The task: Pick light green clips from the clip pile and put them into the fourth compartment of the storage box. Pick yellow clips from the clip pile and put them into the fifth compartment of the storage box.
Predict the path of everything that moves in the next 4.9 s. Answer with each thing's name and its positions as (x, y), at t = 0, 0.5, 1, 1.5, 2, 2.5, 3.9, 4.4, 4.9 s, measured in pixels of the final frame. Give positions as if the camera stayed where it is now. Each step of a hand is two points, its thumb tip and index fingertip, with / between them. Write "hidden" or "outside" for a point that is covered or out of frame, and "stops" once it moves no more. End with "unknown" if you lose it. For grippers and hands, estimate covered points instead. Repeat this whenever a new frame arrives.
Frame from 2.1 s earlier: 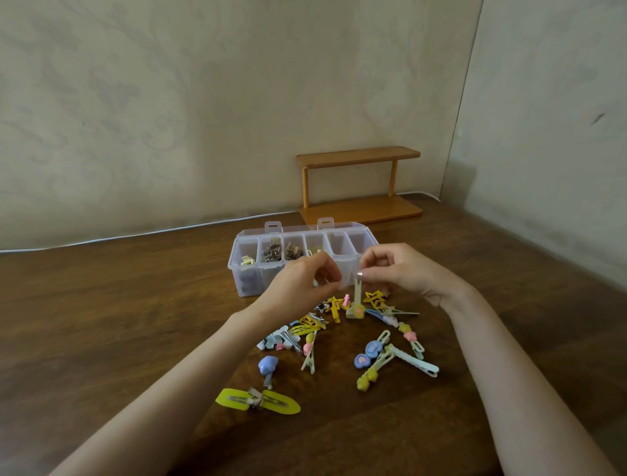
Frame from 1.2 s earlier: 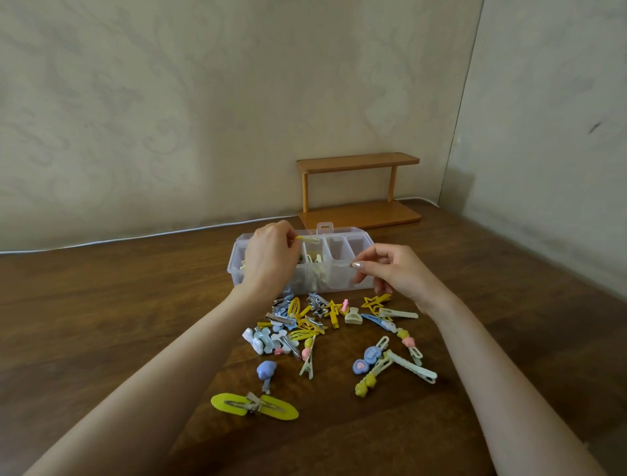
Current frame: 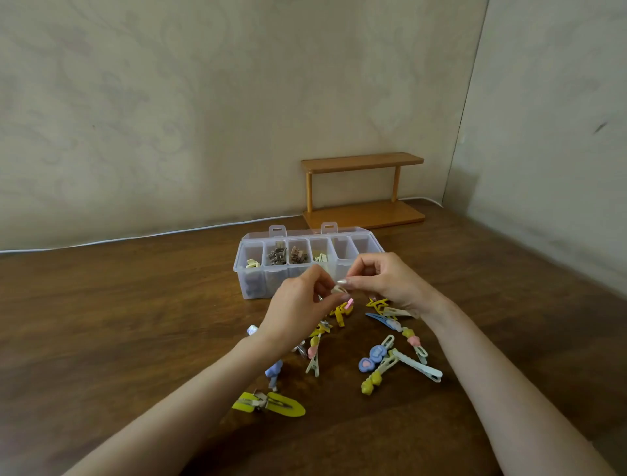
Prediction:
small pale green claw clip: (339, 291) (297, 242) (301, 255) stops
left hand: (349, 294)/(332, 286) (297, 241)/(295, 233) (293, 241)/(295, 234) (293, 291)/(290, 285) (312, 319)/(301, 314) (332, 363)/(314, 340) (322, 241)/(321, 231) (304, 276)/(309, 270) (320, 304)/(324, 296)
right hand: (342, 284)/(345, 284) (350, 263)/(346, 267) (347, 269)/(344, 273) (339, 281)/(337, 281) (340, 287)/(335, 285) (340, 285)/(337, 285) (348, 277)/(344, 278) (341, 283)/(337, 282) (396, 339)/(372, 339)

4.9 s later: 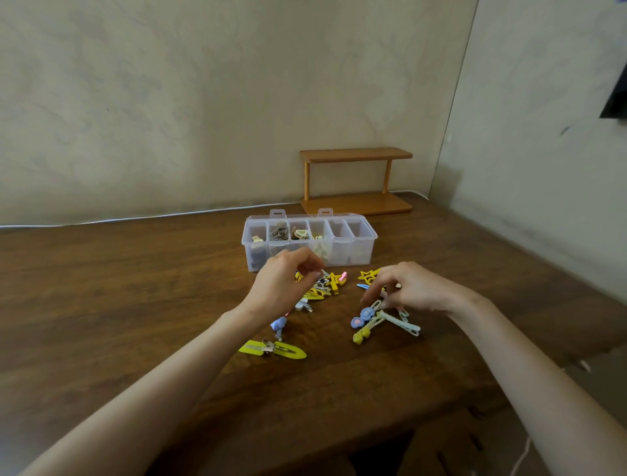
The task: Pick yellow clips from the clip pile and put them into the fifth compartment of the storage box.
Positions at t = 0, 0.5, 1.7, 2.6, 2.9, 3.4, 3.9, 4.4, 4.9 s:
light green clip with blue flowers: (366, 314) (350, 282) (315, 237) (315, 237) (315, 237) hidden hidden hidden hidden
light green clip with yellow beads: (367, 329) (367, 329) (367, 329) (335, 247) (328, 224) (321, 235) stops
long light green clip: (400, 323) (400, 323) (400, 323) (400, 323) (400, 323) (400, 323) (401, 325) (348, 306) (330, 285)
left hand: (319, 272)/(322, 265) (306, 280)/(312, 274) (306, 279)/(311, 273) (301, 279)/(307, 274) (300, 278)/(305, 273) (302, 276)/(307, 271) (294, 278)/(298, 272) (329, 296)/(327, 285) (318, 292)/(317, 288)
right hand: (383, 304)/(362, 303) (359, 282)/(363, 279) (346, 292)/(338, 287) (352, 251)/(350, 248) (341, 222)/(338, 225) (326, 224)/(328, 228) (372, 326)/(370, 306) (335, 309)/(339, 287) (338, 283)/(330, 276)

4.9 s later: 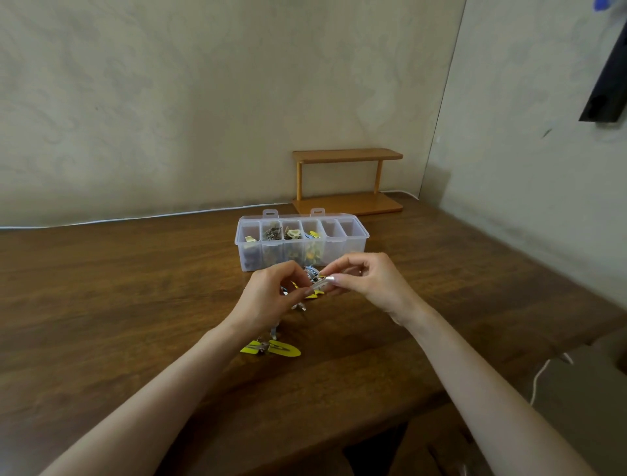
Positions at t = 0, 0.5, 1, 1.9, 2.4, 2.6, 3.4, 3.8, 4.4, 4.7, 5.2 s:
long light green clip: (323, 284) (322, 221) (307, 231) hidden hidden hidden hidden hidden hidden hidden hidden
slim pale green clip: (381, 282) (381, 282) (381, 282) (381, 282) (376, 282) (375, 279) (314, 213) (314, 229) hidden hidden hidden
left hand: (311, 290)/(310, 286) (287, 273)/(288, 271) (285, 276)/(282, 275) (288, 290)/(282, 286) (319, 290)/(319, 287) (352, 277)/(348, 266) (314, 216)/(302, 213) (317, 227)/(305, 229) (290, 262)/(289, 261) (283, 282)/(278, 277) (276, 286)/(278, 280)
right hand: (331, 281)/(324, 274) (328, 222)/(323, 220) (312, 227)/(309, 223) (383, 259)/(378, 257) (379, 284)/(380, 281) (378, 282)/(380, 280) (387, 264)/(382, 263) (386, 269)/(380, 267) (348, 259)/(344, 253) (322, 291)/(322, 277) (330, 283)/(339, 274)

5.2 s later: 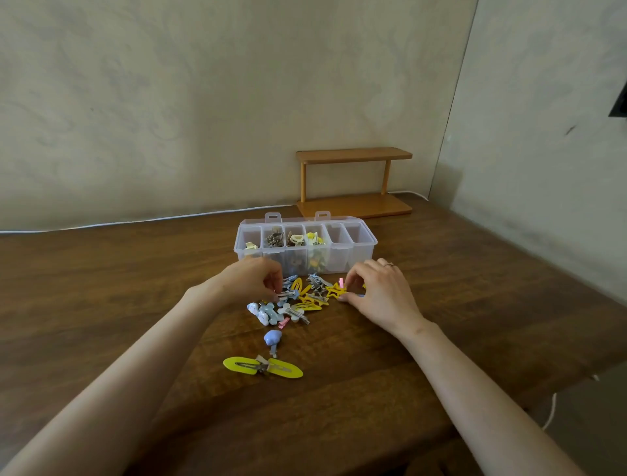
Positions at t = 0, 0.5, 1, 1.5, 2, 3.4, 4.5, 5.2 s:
yellow star clip: (336, 291) (345, 263) (342, 231) hidden hidden hidden hidden hidden
yellow star clip: (374, 291) (374, 291) (374, 291) (374, 291) (374, 291) (374, 291) (331, 220) hidden
left hand: (278, 296)/(280, 289) (285, 284)/(288, 275) (288, 287)/(291, 278) (288, 282)/(291, 276) (294, 273)/(291, 268) (360, 284)/(359, 274) (324, 214)/(323, 213) (396, 296)/(396, 285)
right hand: (336, 293)/(345, 283) (354, 270)/(358, 270) (355, 231)/(355, 232) (352, 235)/(351, 235) (379, 278)/(374, 270) (387, 251)/(388, 256) (388, 260)/(388, 263) (395, 257)/(392, 262)

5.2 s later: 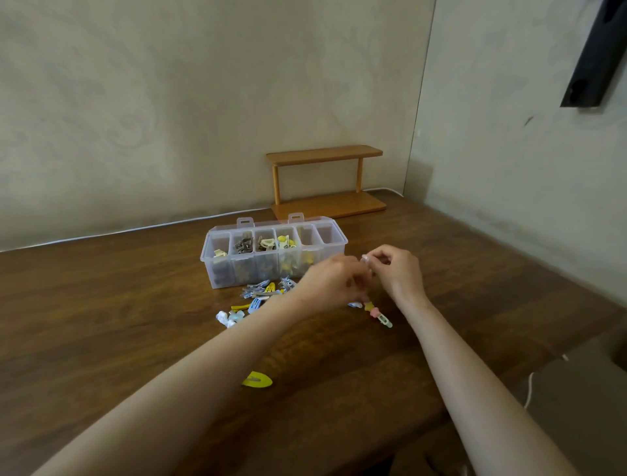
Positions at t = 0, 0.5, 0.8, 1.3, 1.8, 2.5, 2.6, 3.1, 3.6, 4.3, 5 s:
light green clip with yellow and pink flowers: (376, 314) (363, 290) (287, 218) (283, 243) stops
blue snap clip: (255, 305) (255, 305) (255, 305) (255, 305) (255, 305) (255, 305) (255, 305) (255, 305) (262, 303) (301, 244) (334, 240)
left hand: (367, 294)/(367, 283) (366, 293)/(362, 283) (294, 215)/(280, 220) (288, 227)/(278, 221) (276, 224)/(276, 222) (244, 281)/(246, 278) (247, 283)/(250, 278) (247, 289)/(247, 286) (243, 304)/(239, 297) (261, 283)/(268, 283) (268, 299)/(293, 288)
right hand: (366, 255)/(364, 260) (368, 252)/(364, 260) (363, 254)/(362, 257) (359, 256)/(358, 259) (355, 257)/(354, 259) (263, 284)/(258, 278) (261, 292)/(255, 282) (278, 295)/(273, 288) (270, 293)/(258, 291) (311, 241)/(307, 238) (328, 234)/(321, 225)

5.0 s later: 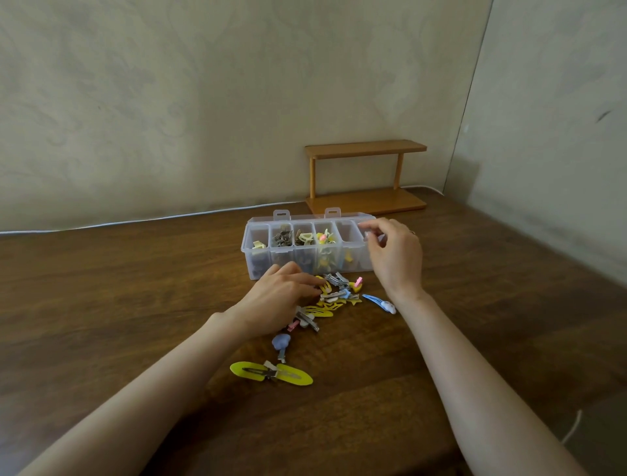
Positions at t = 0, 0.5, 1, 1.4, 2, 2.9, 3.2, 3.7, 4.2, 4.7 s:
yellow oval snap clip: (323, 286) (322, 258) (318, 266) (359, 231) hidden hidden hidden hidden hidden hidden
bright yellow snap clip: (319, 313) (319, 313) (319, 313) (319, 313) (320, 313) (315, 272) (346, 233) hidden hidden hidden
yellow star clip: (333, 304) (333, 304) (333, 304) (333, 304) (333, 304) (333, 304) (333, 304) (331, 300) (323, 272) (361, 228)
left hand: (306, 294)/(331, 285) (310, 281)/(326, 266) (307, 275)/(309, 260) (315, 289)/(317, 285) (317, 303)/(317, 296) (307, 272)/(306, 267) (314, 283)/(316, 277) (330, 303)/(328, 294) (317, 271)/(316, 272) (308, 265)/(309, 268)
right hand: (371, 231)/(363, 222) (333, 260)/(325, 252) (326, 260)/(328, 259) (372, 229)/(373, 231) (360, 235)/(354, 232) (323, 272)/(322, 272) (353, 237)/(357, 239) (365, 228)/(363, 226) (326, 270)/(328, 268) (366, 230)/(370, 232)

